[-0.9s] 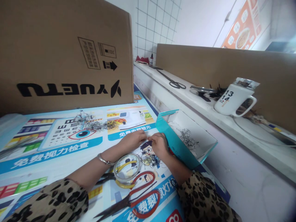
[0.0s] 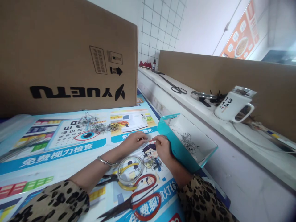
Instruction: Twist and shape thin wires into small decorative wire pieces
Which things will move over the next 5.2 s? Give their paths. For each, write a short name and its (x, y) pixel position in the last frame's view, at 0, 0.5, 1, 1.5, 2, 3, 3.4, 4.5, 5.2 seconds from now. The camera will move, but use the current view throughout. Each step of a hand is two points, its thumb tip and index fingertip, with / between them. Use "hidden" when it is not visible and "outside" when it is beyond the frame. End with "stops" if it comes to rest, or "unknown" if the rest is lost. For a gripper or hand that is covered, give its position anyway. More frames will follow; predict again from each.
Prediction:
left hand: (147, 140)/(149, 141) (146, 143)/(147, 145) (146, 145)/(147, 148) (147, 146)/(148, 148) (147, 146)/(148, 148) (146, 146)/(146, 149) stops
right hand: (160, 142)/(153, 140) (158, 144)/(152, 143) (157, 146)/(151, 146) stops

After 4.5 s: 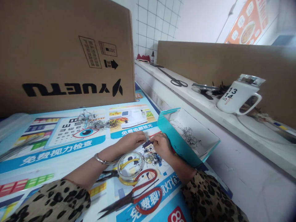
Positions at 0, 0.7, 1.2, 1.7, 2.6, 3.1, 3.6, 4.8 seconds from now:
left hand: (145, 141)/(145, 144) (145, 142)/(145, 144) (145, 142)/(144, 144) (145, 142)/(145, 144) (145, 141)/(146, 143) (144, 139)/(146, 141) (146, 139)/(148, 138) (147, 139)/(148, 138)

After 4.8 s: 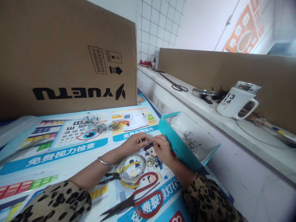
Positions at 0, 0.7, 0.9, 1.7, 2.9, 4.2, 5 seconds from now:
left hand: (148, 142)/(150, 141) (147, 144)/(149, 145) (148, 144)/(150, 146) (148, 144)/(149, 148) stops

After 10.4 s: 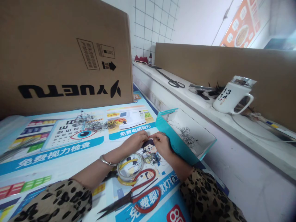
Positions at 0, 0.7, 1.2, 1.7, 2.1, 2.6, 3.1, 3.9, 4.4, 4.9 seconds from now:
left hand: (146, 140)/(149, 143) (144, 132)/(146, 132) (145, 134)/(147, 134) (147, 144)/(150, 148) (149, 142)/(152, 144) (150, 143)/(153, 144) stops

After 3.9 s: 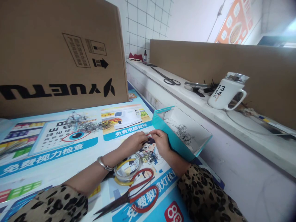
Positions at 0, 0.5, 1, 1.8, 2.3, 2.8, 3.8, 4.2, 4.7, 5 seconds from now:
small thin wire piece: (149, 136) (149, 136) (150, 136) (149, 136) (150, 136) (150, 135) (152, 135) (154, 134) (154, 133) (149, 129)
left hand: (146, 141)/(149, 143) (146, 142)/(149, 143) (147, 143)/(149, 143) (146, 142)/(150, 143) (146, 143)/(149, 144) (146, 141)/(149, 143) (150, 143)/(151, 145) (153, 143)/(154, 145) (150, 139)/(153, 142) (145, 129)/(147, 128)
right hand: (154, 136)/(151, 134) (154, 136)/(150, 134) (154, 136)/(150, 134) (154, 136)/(150, 134) (154, 136)/(150, 134) (156, 136)/(151, 134) (155, 135)/(152, 133) (158, 132)/(155, 129) (159, 130)/(156, 128) (156, 132)/(152, 131)

